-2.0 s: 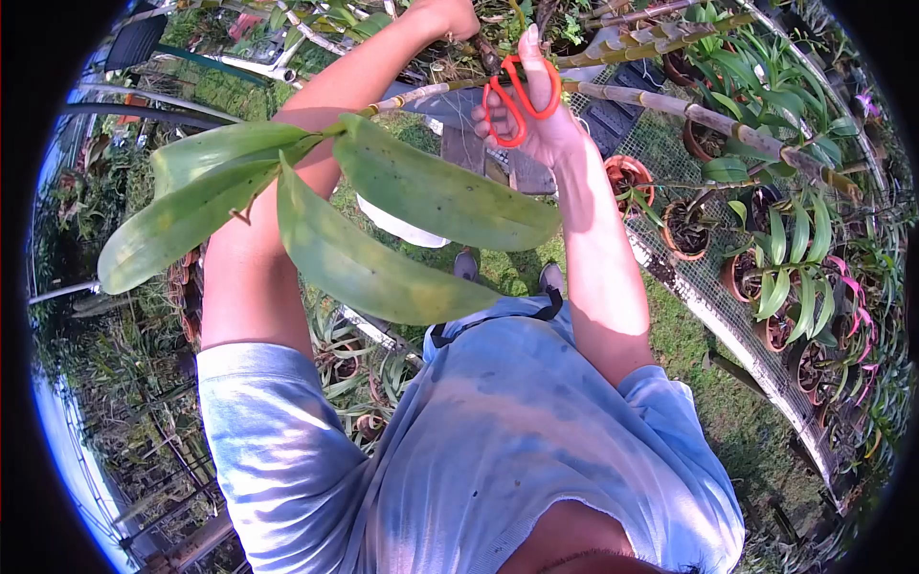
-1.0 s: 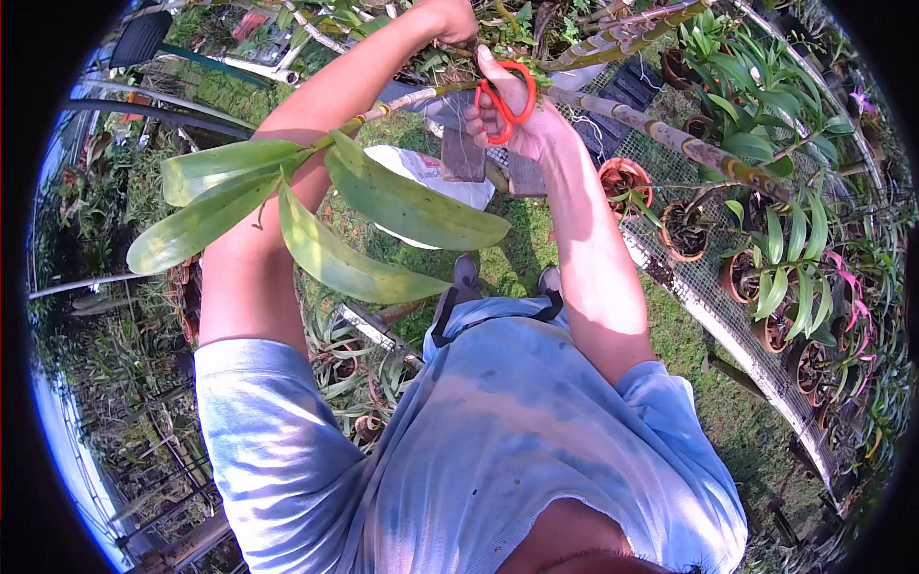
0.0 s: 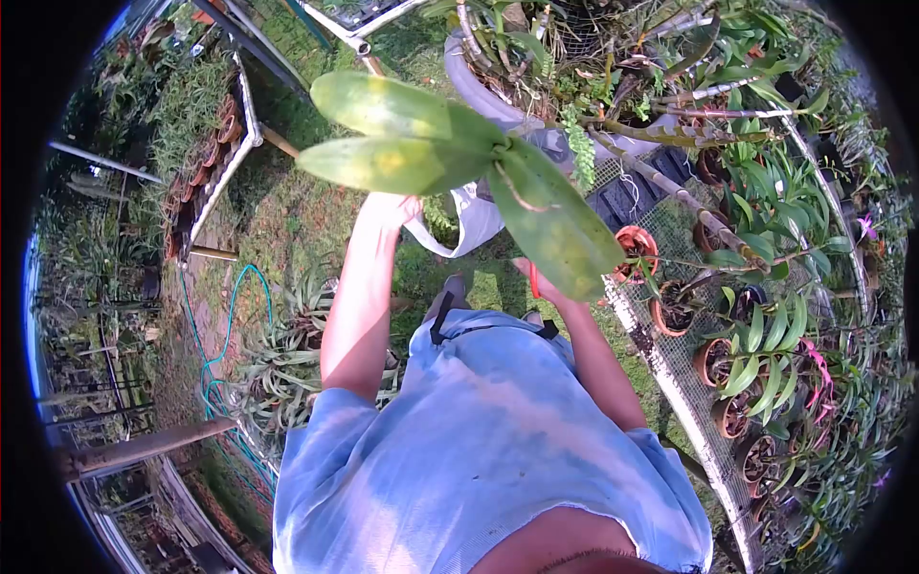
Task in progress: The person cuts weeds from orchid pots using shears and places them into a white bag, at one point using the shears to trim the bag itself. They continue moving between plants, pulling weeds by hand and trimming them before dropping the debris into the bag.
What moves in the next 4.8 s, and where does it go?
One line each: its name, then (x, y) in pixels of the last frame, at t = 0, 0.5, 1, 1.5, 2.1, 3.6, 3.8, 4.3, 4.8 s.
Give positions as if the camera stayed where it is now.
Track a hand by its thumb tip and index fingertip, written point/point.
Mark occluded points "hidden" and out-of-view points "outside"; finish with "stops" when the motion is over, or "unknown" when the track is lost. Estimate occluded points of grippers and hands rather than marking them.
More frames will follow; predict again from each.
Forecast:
orange-handled shears: (533, 273) (457, 239) (457, 212) (454, 211) (539, 274) (590, 188) (584, 176) (588, 181) (601, 184)
bunch of green fern sprigs: (580, 148) (580, 148) (580, 148) (580, 148) (580, 148) (580, 148) (580, 148) (556, 146) (574, 114)
left hand: (438, 141)/(446, 140) (404, 205)/(410, 201) (425, 199)/(428, 201) (430, 188)/(424, 191) (537, 189)/(539, 167) (542, 171)/(561, 132) (550, 167)/(566, 129) (555, 161)/(558, 127) (579, 157)/(577, 141)
right hand: (513, 262)/(532, 241) (446, 257)/(470, 249) (439, 227)/(460, 228) (432, 222)/(459, 227) (514, 282)/(545, 277) (585, 179)/(575, 205) (580, 162)/(569, 185) (592, 160)/(576, 187) (606, 161)/(585, 173)

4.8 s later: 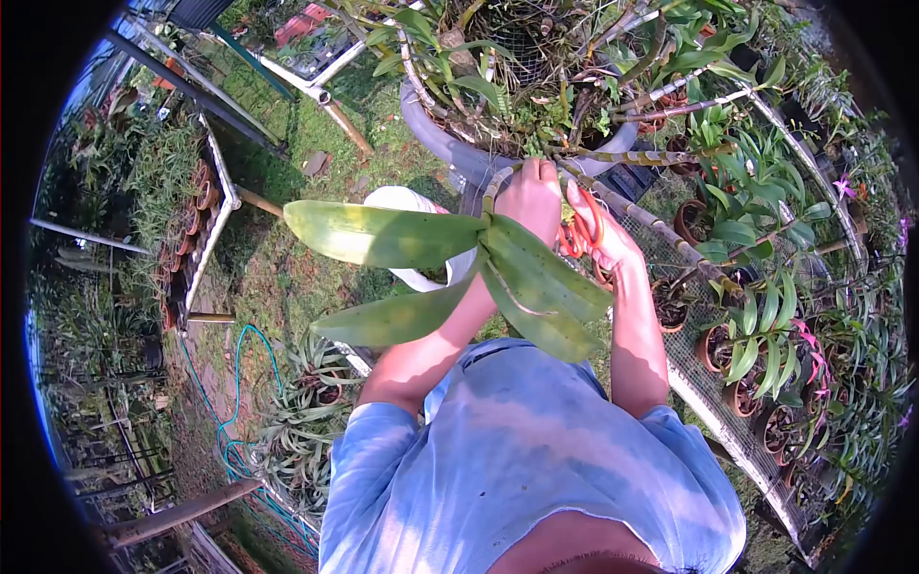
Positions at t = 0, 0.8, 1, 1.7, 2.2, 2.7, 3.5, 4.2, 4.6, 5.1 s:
orange-handled shears: (573, 210) (555, 215) (556, 219) (556, 203) (560, 204) (553, 201) (559, 234) (600, 237) (601, 224) (602, 232)
bunch of green fern sprigs: (534, 149) hidden hidden hidden hidden hidden hidden hidden (557, 184) (539, 239)
left hand: (547, 189)/(542, 173) (520, 148)/(517, 142) (519, 143)/(518, 138) (518, 134)/(516, 122) (515, 126)/(513, 117) (511, 131)/(509, 124) (512, 228)/(524, 198) (539, 175)/(541, 162) (550, 169)/(538, 161) (539, 230)/(539, 225)
right hand: (573, 188)/(556, 199) (567, 204)/(543, 228) (568, 207)/(545, 231) (576, 187)/(543, 224) (567, 188)/(544, 219) (556, 189)/(537, 214) (572, 222)/(554, 248) (603, 241)/(588, 262) stops

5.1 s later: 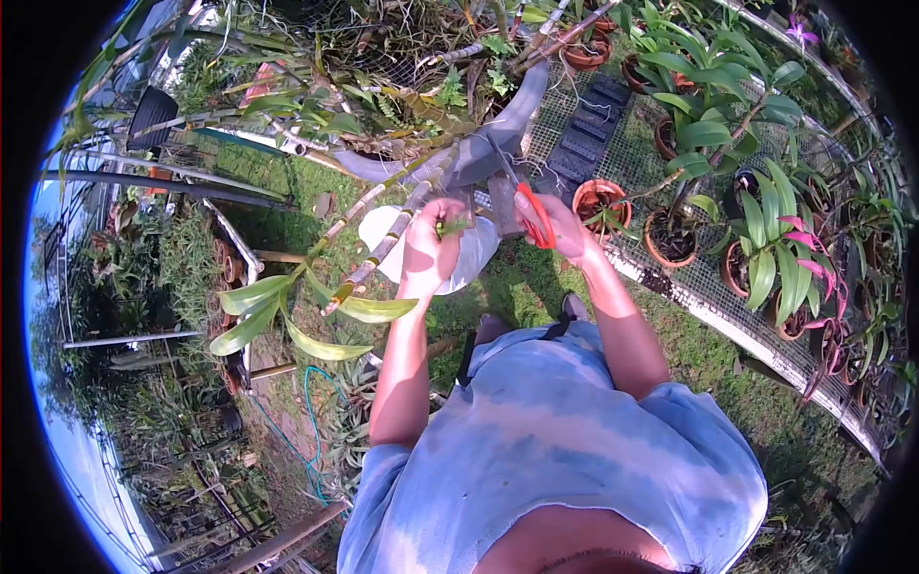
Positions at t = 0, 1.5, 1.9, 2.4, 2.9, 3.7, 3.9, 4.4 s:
orange-handled shears: (523, 192) (563, 137) (551, 124) (534, 116) (535, 115) (525, 107) (530, 106) (554, 115)
bunch of green fern sprigs: (452, 225) (514, 89) (486, 77) (479, 76) (470, 77) (475, 70) stops
left hand: (460, 215)/(463, 209) (513, 95)/(486, 63) (495, 81)/(480, 73) (498, 79)/(464, 81) (484, 79)/(466, 84) (490, 77)/(477, 86) (487, 72)/(473, 79) (485, 63)/(484, 65)
right hand: (518, 197)/(522, 223) (544, 144)/(556, 169) (535, 139)/(565, 149) (534, 155)/(565, 117) (556, 128)/(561, 110) (542, 113)/(549, 105) (546, 114)/(552, 109) (552, 146)/(581, 119)

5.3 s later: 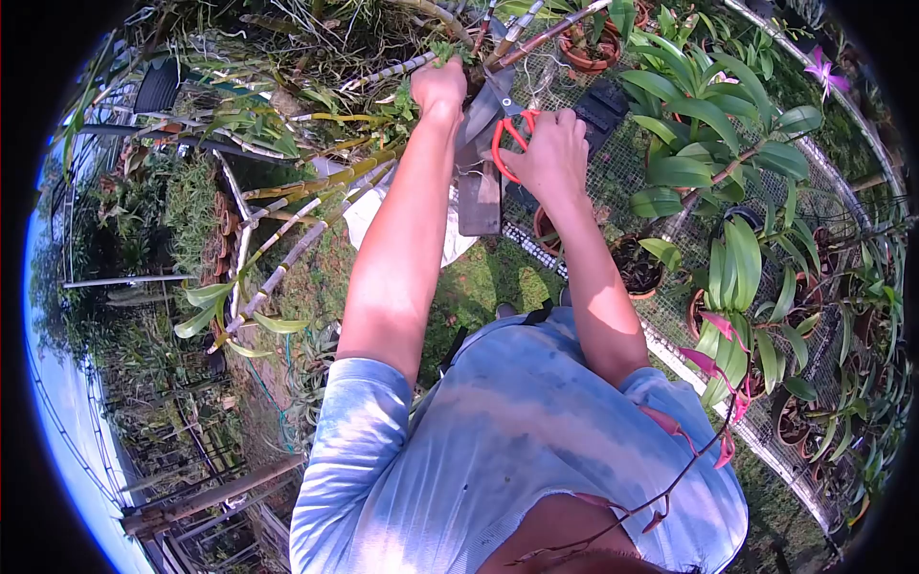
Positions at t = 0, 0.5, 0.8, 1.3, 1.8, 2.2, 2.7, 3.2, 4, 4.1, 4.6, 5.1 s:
orange-handled shears: (511, 118) (492, 110) (480, 100) (464, 113) (483, 116) (497, 139) (485, 146) (449, 300) (368, 290) (375, 286) (368, 272) (378, 263)
bunch of green fern sprigs: (442, 56) (431, 75) (433, 75) (436, 79) (428, 97) (437, 152) (431, 154) (419, 288) (389, 243) (387, 231) hidden hidden
left hand: (457, 58)/(456, 73) (444, 76)/(426, 83) (439, 76)/(426, 84) (443, 81)/(434, 82) (438, 106)/(447, 111) (437, 153)/(451, 159) (433, 159)/(436, 162) (412, 291)/(415, 296) (380, 240)/(388, 247) (390, 241)/(390, 242) (344, 248)/(375, 253) (331, 244)/(360, 240)
right hand: (504, 151)/(539, 126) (493, 146)/(528, 113) (485, 135)/(518, 97) (479, 103)/(493, 97) (487, 150)/(524, 113) (490, 188)/(531, 156) (475, 197)/(510, 162) (466, 343)/(484, 297) (361, 312)/(385, 304) (366, 305)/(392, 297) (365, 296)/(381, 266) (373, 304)/(399, 270)

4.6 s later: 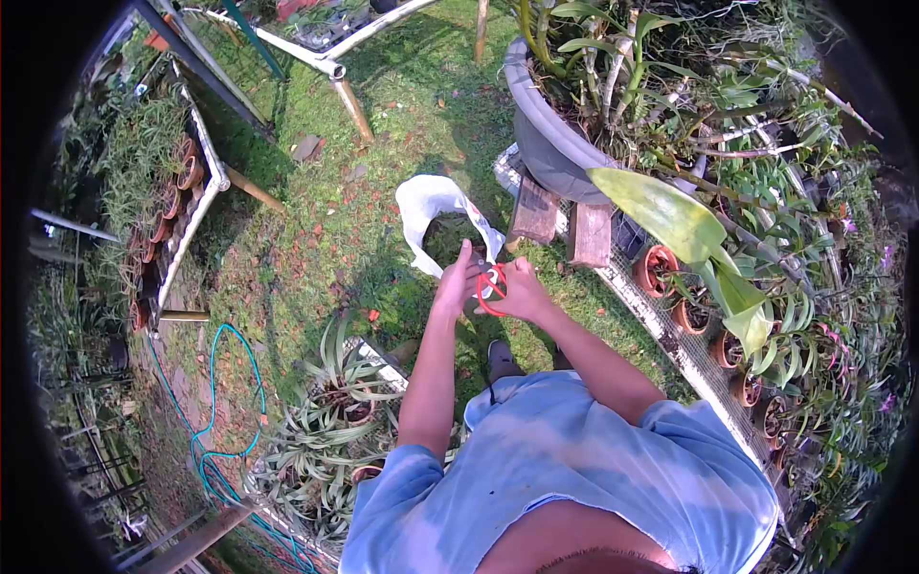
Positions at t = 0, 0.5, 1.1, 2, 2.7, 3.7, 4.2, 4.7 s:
orange-handled shears: (488, 280) (530, 271) (580, 294) (627, 327) (564, 320) (567, 305) (594, 335) (605, 353)
white plastic bag: (447, 225) (447, 225) (447, 225) (447, 225) (447, 236) (459, 258) (489, 318) (555, 358)
left hand: (466, 241)/(482, 258) (441, 230)/(469, 236) (533, 274)/(534, 283) (557, 307)/(555, 317) (492, 286)/(476, 291) (483, 284)/(483, 284) (513, 309)/(506, 307) (554, 369)/(560, 369)
right hand: (482, 309)/(506, 276) (520, 320)/(544, 285) (566, 333)/(582, 319) (617, 346)/(627, 346) (553, 334)/(565, 335) (555, 319)/(563, 315) (590, 360)/(594, 351) (609, 367)/(606, 353)

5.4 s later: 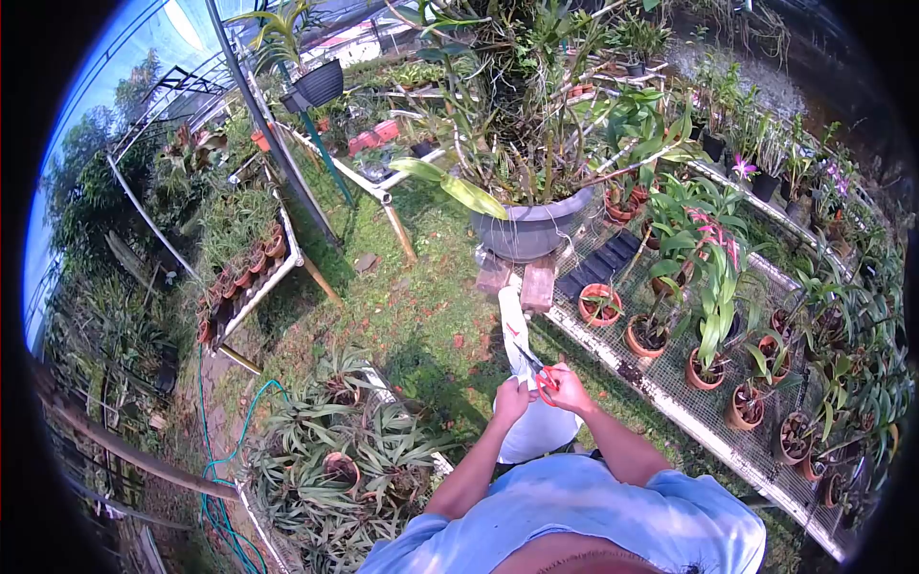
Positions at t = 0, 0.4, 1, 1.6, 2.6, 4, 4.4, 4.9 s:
orange-handled shears: (538, 369) (551, 380) (598, 397) (646, 422) (674, 456) (713, 531) (665, 529) (658, 538)
white plastic bag: (528, 387) (535, 397) (595, 408) (654, 435) (669, 444) (746, 504) (709, 514) (706, 523)
left hand: (524, 380)/(528, 387) (537, 384)/(540, 393) (582, 401)/(584, 407) (629, 434)/(629, 440) (655, 463)/(649, 473) (706, 508)/(694, 509) (668, 503)/(665, 499) (681, 505)/(680, 498)
right hand: (543, 388)/(540, 381) (557, 398)/(556, 395) (599, 418)/(596, 404) (643, 436)/(639, 431) (659, 476)/(662, 474) (708, 529)/(697, 533) (663, 522)/(652, 523) (657, 533)/(647, 541)

